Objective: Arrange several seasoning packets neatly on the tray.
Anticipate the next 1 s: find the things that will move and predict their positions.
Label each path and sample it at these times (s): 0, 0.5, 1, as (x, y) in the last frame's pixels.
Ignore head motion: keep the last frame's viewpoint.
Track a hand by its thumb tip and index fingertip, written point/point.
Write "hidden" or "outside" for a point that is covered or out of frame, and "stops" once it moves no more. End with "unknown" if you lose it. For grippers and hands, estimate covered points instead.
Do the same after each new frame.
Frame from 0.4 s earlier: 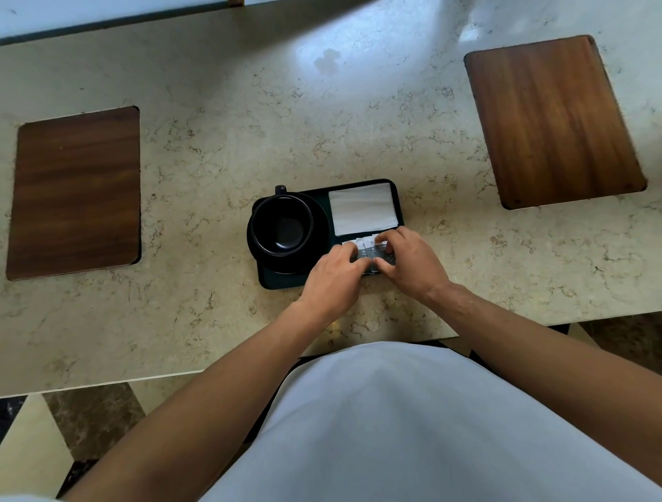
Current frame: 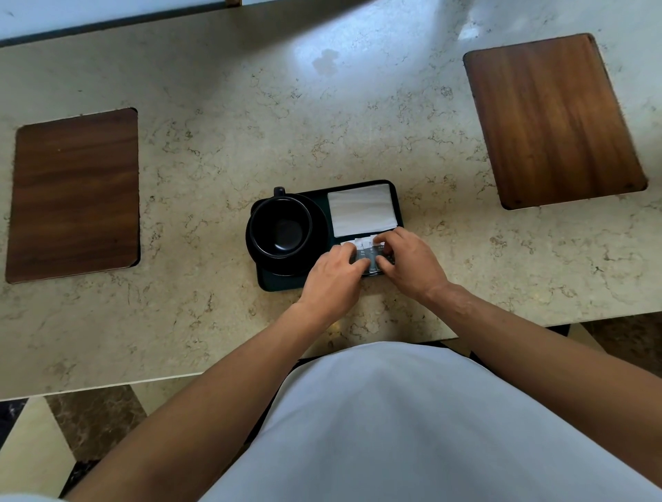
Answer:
left hand: (353, 277)/(359, 263) (357, 276)/(358, 264) (352, 264)/(352, 244)

